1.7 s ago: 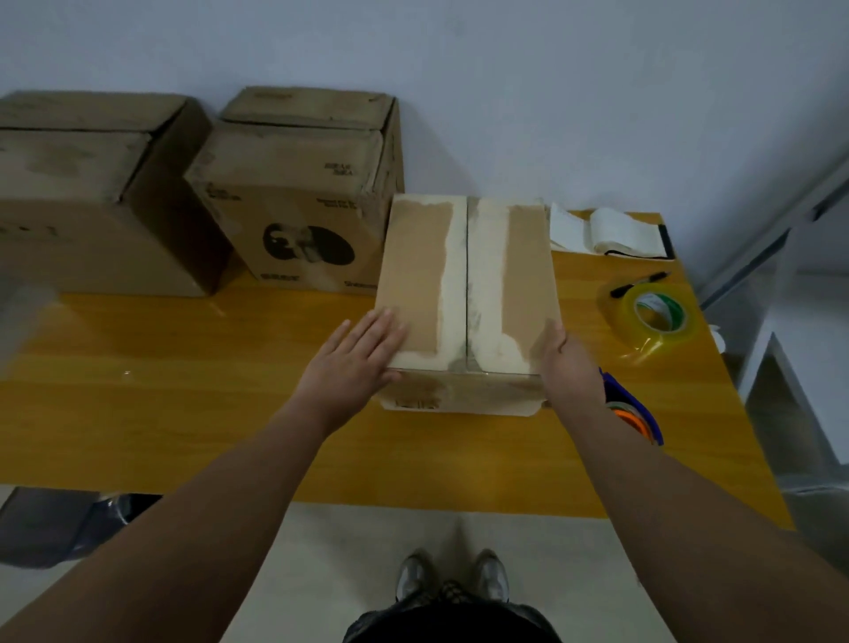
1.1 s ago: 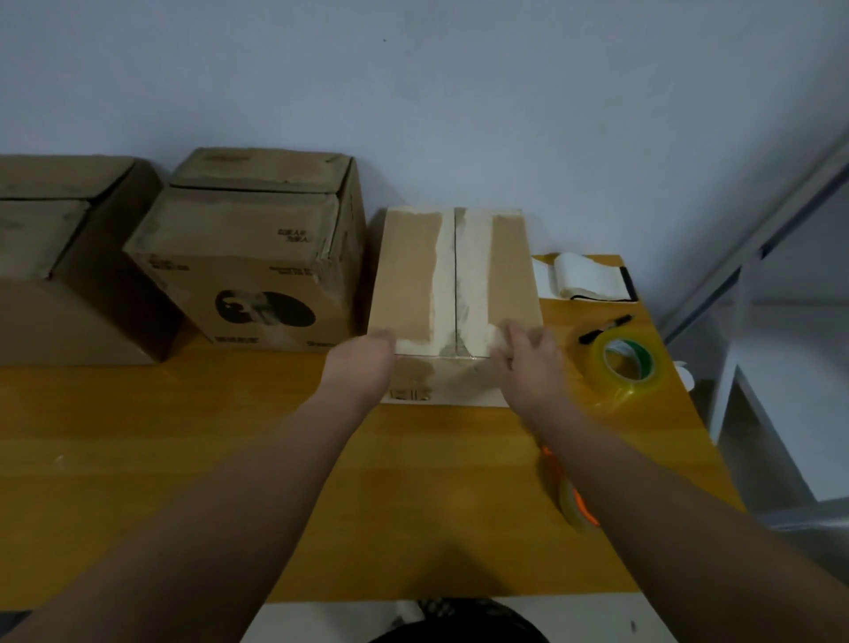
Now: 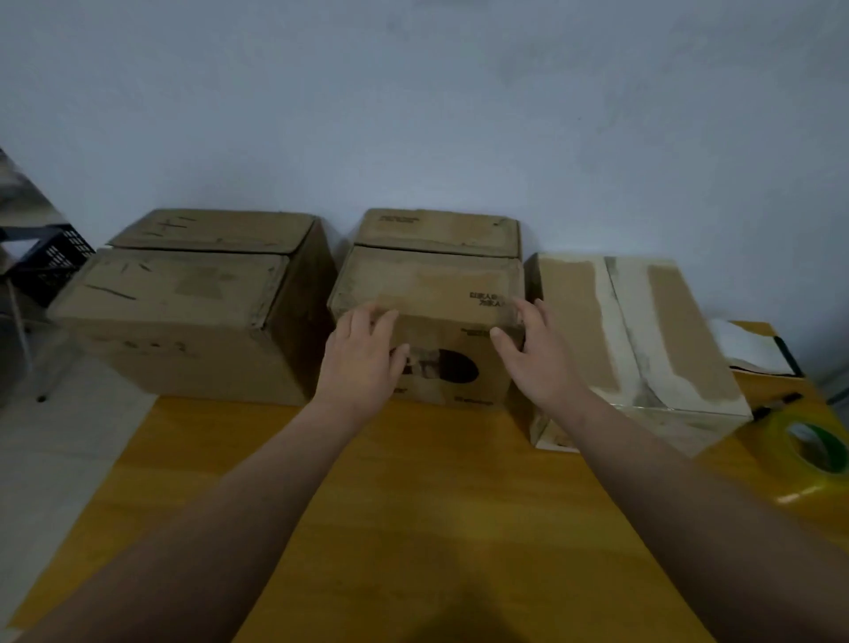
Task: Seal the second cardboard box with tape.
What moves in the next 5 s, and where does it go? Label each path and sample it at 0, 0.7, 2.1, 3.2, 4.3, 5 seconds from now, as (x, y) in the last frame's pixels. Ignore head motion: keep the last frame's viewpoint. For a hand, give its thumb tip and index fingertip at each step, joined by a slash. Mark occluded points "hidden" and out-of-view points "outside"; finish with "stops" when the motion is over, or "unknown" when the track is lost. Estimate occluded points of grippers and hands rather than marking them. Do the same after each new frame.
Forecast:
cardboard box with round black logo: (431, 305) (415, 373) (455, 558) (436, 585) outside outside
blue and orange tape dispenser: (827, 599) (827, 599) (814, 599) (564, 449) (397, 447) (423, 476)
left hand: (403, 340)/(390, 308) (366, 395)/(329, 374) outside/(730, 606) (426, 522)/(394, 444) (356, 523)/(344, 455) (333, 425)/(361, 469)
right hand: (492, 326)/(508, 291) (484, 393)/(494, 376) (844, 622)/(847, 558) (556, 472)/(569, 452) (402, 474)/(400, 383) (433, 506)/(429, 411)

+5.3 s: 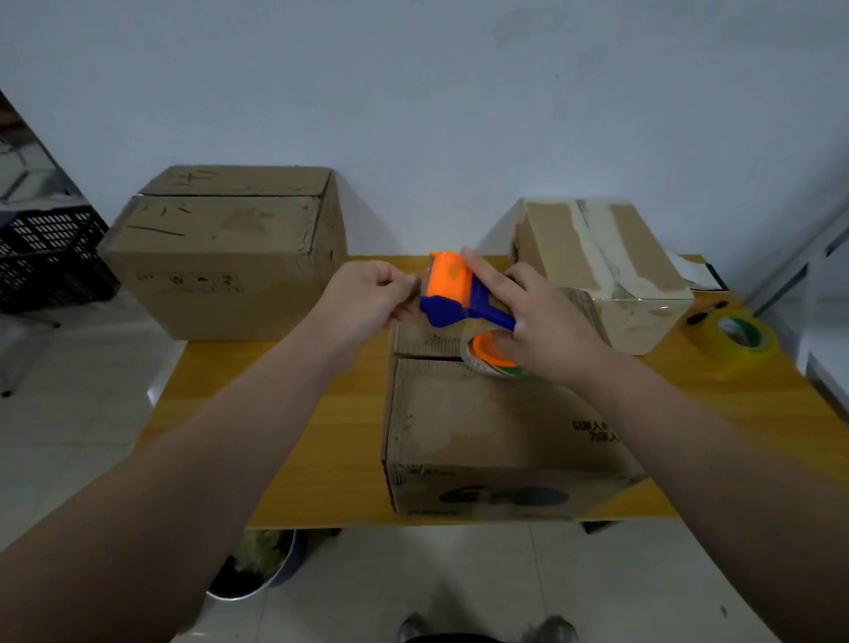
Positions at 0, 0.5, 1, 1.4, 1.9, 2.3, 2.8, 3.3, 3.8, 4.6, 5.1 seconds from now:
cardboard box with round black logo: (504, 411) (504, 411) (504, 411) (504, 411) (504, 411) (504, 411) (533, 399) (536, 388) (517, 396) (524, 403) (469, 402)
blue and orange tape dispenser: (478, 310) (501, 330) (488, 340) (485, 341) (484, 342) (484, 342) (512, 336) (515, 338) (508, 349) (629, 342) (556, 355)
left hand: (414, 274)/(419, 296) (363, 319)/(353, 344) (364, 343)/(347, 371) (373, 348)/(350, 374) (375, 342)/(333, 354) (407, 329)/(391, 318) (479, 487)/(441, 333) (482, 457)/(432, 324) (463, 401)/(429, 305) (480, 379)/(433, 304) (569, 391)/(500, 316)
right hand: (489, 332)/(468, 244) (495, 356)/(480, 282) (473, 350)/(451, 292) (474, 350)/(452, 293) (473, 350)/(452, 292) (462, 359)/(452, 294) (464, 321)/(460, 266) (477, 309)/(453, 280) (470, 352)/(447, 312) (612, 361)/(593, 301) (546, 366)/(534, 304)

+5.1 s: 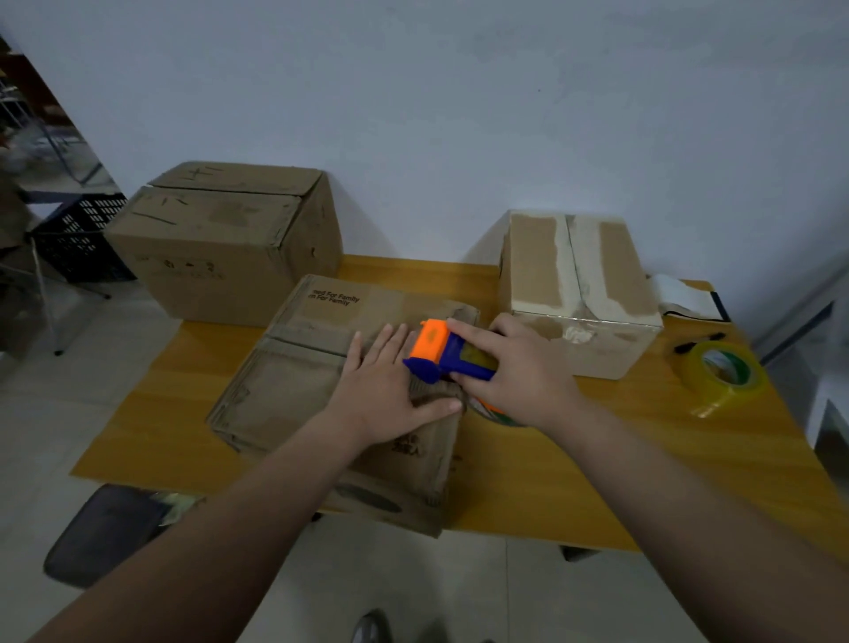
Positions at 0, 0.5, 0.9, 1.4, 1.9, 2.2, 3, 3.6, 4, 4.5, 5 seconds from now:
cardboard box with round black logo: (348, 398) (350, 402) (355, 387) (361, 382) (360, 379) (362, 377) (364, 378) (364, 379) (366, 372) stops
blue and orange tape dispenser: (462, 365) (474, 367) (550, 382) (552, 390) (569, 383) (594, 403) (542, 427) (578, 475) (543, 429) (525, 464) (525, 464)
left hand: (461, 400)/(424, 322) (484, 412)/(423, 319) (466, 395)/(405, 322) (475, 377)/(469, 322) (474, 366)/(469, 318) (477, 368)/(481, 318) (467, 374)/(477, 325) (474, 369)/(476, 325) (477, 371)/(477, 325) (480, 369)/(476, 324) (472, 380)/(461, 321)
right hand: (449, 374)/(447, 313) (455, 366)/(454, 307) (543, 399)/(525, 333) (539, 406)/(525, 340) (560, 406)/(545, 337) (582, 420)/(560, 359) (517, 407)/(521, 399) (554, 453)/(555, 447) (529, 406)/(558, 393) (527, 374)/(523, 372) (502, 361)/(531, 339)

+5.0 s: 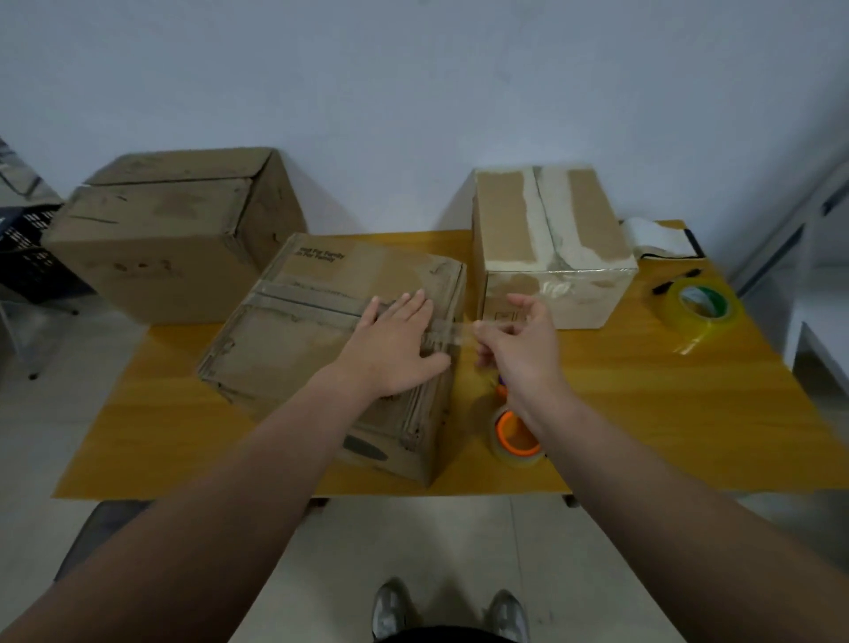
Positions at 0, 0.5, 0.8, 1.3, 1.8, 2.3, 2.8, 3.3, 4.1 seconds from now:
cardboard box with round black logo: (338, 353) (340, 351) (346, 350) (345, 349) (339, 352) (355, 350) (360, 351) (370, 351) (351, 337)
left hand: (449, 346)/(432, 287) (462, 355)/(426, 280) (429, 364)/(409, 289) (408, 356)/(396, 298) (357, 368)/(360, 304) (330, 409)/(342, 303) (291, 316)/(310, 279) (317, 290)/(287, 261) (452, 366)/(439, 302)
right hand: (477, 322)/(504, 296) (482, 323)/(514, 286) (483, 327)/(515, 300) (453, 346)/(478, 331) (461, 269)/(488, 249) (358, 268)/(415, 240) (359, 268)/(414, 239) (418, 283)/(448, 246) (449, 280)/(454, 253)

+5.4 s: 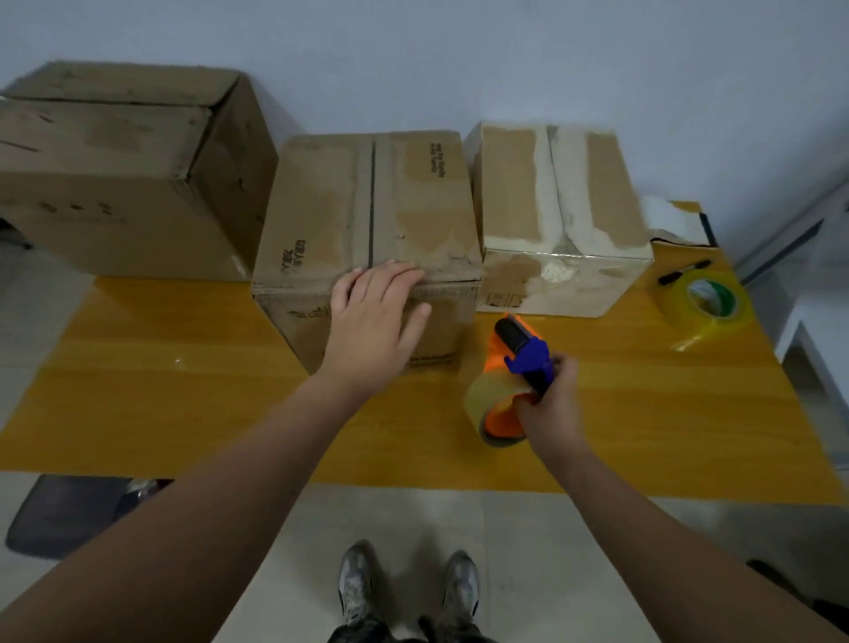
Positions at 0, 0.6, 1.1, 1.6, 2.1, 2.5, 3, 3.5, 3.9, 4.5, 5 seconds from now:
cardboard box with round black logo: (369, 245) (360, 262) (360, 262) (360, 262) (360, 262) (360, 262) (360, 262) (360, 262) (352, 264) stops
blue and orange tape dispenser: (511, 378) (432, 332) (288, 336) (348, 312) (322, 288) (332, 286) (339, 285) (359, 281) (364, 280) (372, 280) (372, 279)
left hand: (423, 301)/(419, 271) (381, 286)/(388, 316) (265, 275)/(260, 305) (147, 265)/(150, 296) (186, 273)/(163, 293) (204, 272)/(180, 296) (208, 276)/(186, 299) (228, 276)/(211, 300) (259, 291)/(272, 327) (227, 279)/(231, 285) (259, 312)/(262, 291)
right hand: (519, 397)/(536, 356) (450, 348)/(466, 261) (322, 369)/(298, 258) (394, 334)/(356, 252) (376, 285)/(331, 231) (380, 276)/(337, 236) (380, 283)/(342, 238) (398, 281)/(363, 239) stops

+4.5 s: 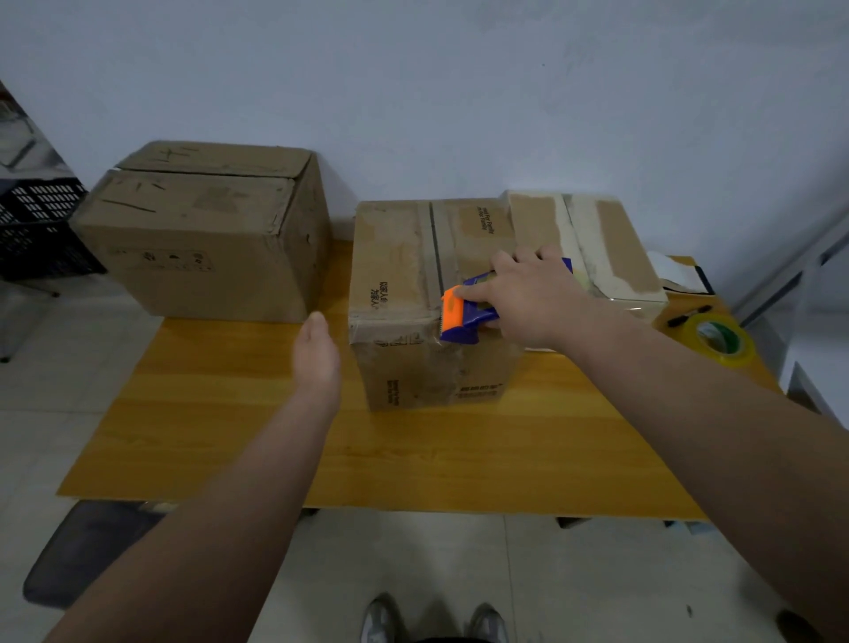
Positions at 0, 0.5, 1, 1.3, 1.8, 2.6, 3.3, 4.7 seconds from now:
blue and orange tape dispenser: (474, 309) (471, 311) (474, 308) (475, 308) (477, 306) (562, 297) (561, 309) (596, 340)
left hand: (325, 313)/(318, 320) (349, 341)/(344, 325) (372, 351)/(372, 283) (372, 335)/(376, 298) (403, 345)/(409, 294) (396, 324)/(401, 293) (476, 341)/(473, 286) (501, 342)/(494, 303)
right hand: (475, 314)/(449, 279) (479, 315)/(451, 278) (479, 313)/(454, 275) (480, 313)/(456, 274) (484, 326)/(454, 270) (566, 319)/(539, 266) (560, 327)/(539, 273) (599, 361)/(568, 312)

